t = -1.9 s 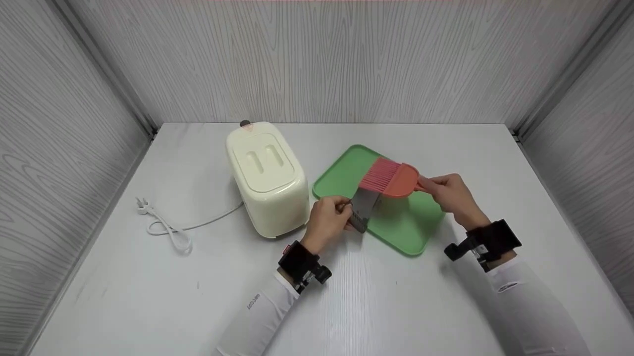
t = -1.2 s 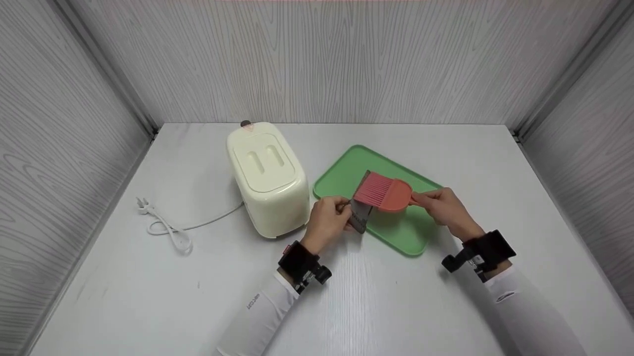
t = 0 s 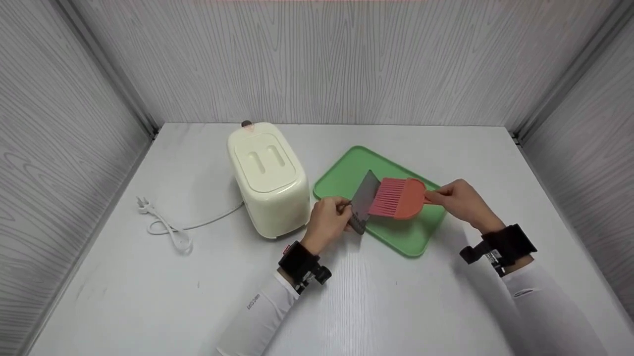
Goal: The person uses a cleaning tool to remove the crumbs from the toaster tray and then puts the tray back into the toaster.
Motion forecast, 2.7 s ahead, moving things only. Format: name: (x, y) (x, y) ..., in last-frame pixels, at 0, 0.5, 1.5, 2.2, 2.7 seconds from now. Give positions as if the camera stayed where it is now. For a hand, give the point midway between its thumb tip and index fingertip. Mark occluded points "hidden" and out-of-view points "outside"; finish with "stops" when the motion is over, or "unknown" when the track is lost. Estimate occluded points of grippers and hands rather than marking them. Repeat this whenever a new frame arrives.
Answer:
orange hand brush with pink bristles: (406, 198) (412, 189) (423, 173) (412, 168) (411, 176)
right hand: (419, 192) (425, 185) (436, 173) (422, 167) (420, 175)

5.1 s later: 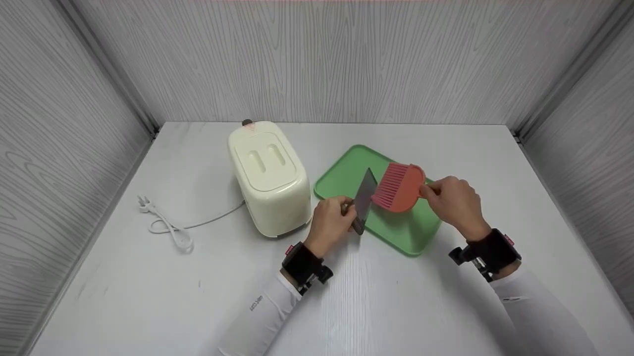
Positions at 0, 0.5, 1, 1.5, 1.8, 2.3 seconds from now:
orange hand brush with pink bristles: (404, 189) (409, 182) (414, 176) (418, 169) (410, 164) (408, 167)
right hand: (416, 188) (418, 184) (426, 183) (428, 175) (420, 166) (419, 174)

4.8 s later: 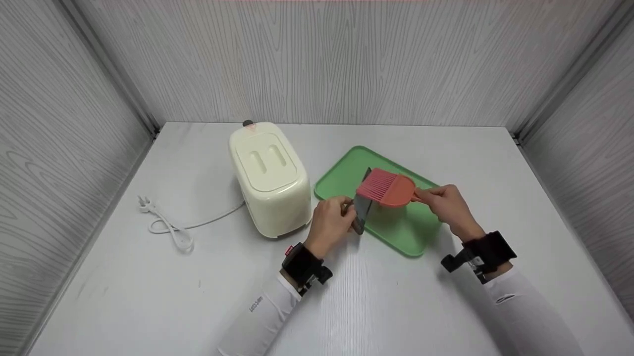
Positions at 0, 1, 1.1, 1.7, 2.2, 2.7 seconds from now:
orange hand brush with pink bristles: (394, 190) (404, 198) (407, 196) (411, 193) (403, 200) (402, 199)
right hand: (408, 189) (418, 193) (419, 192) (423, 189) (416, 197) (415, 199)

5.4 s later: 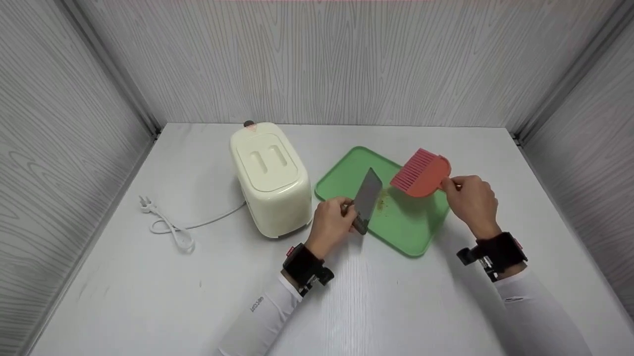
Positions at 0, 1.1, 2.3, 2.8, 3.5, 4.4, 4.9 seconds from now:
gray metal crumb tray: (367, 201) (355, 198) (339, 216) stops
orange hand brush with pink bristles: (427, 176) (457, 182) (482, 194) (480, 198) stops
left hand: (350, 201) (337, 203) (320, 222) stops
right hand: (439, 178) (467, 194) (492, 205) (493, 209) (489, 215) (486, 213) (450, 206)

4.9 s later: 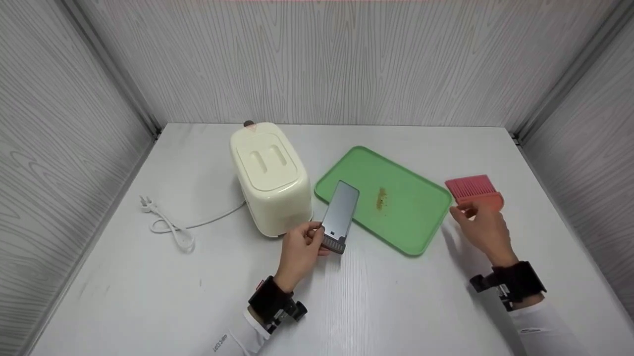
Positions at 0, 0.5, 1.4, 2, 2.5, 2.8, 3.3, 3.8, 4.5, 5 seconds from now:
gray metal crumb tray: (340, 217) (339, 216) (342, 215) (341, 215) (343, 215) (344, 217) (346, 219) (347, 217) (349, 218) (350, 229)
left hand: (320, 224) (320, 223) (324, 225) (326, 225) (327, 226) (329, 230) (334, 237) (333, 236) (335, 236) (324, 222)
right hand: (449, 205) (410, 214) (360, 235) (341, 240) (340, 241) (343, 240) (350, 242) (351, 242) (351, 243) (357, 254)

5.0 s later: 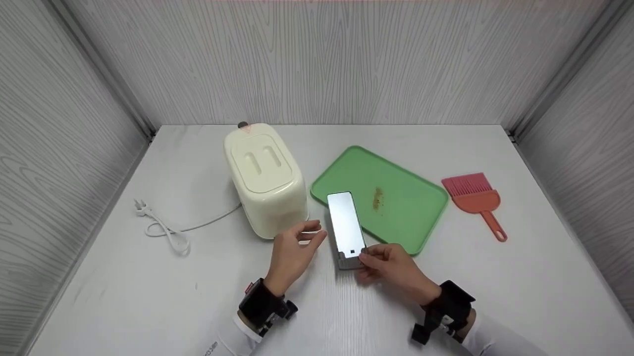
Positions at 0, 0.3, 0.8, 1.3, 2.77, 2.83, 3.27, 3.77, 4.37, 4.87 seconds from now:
gray metal crumb tray: (346, 229) (344, 241) (335, 255) (326, 264) (308, 266) (308, 266) (305, 264) (303, 261) (300, 256) (298, 252)
left hand: (320, 223) (308, 217) (293, 213) (286, 205) (276, 189) (276, 189) unknown
right hand: (354, 255) (354, 266) (346, 279) (340, 288) (325, 287) (324, 287) (323, 286) (319, 282) (316, 278) (313, 274)

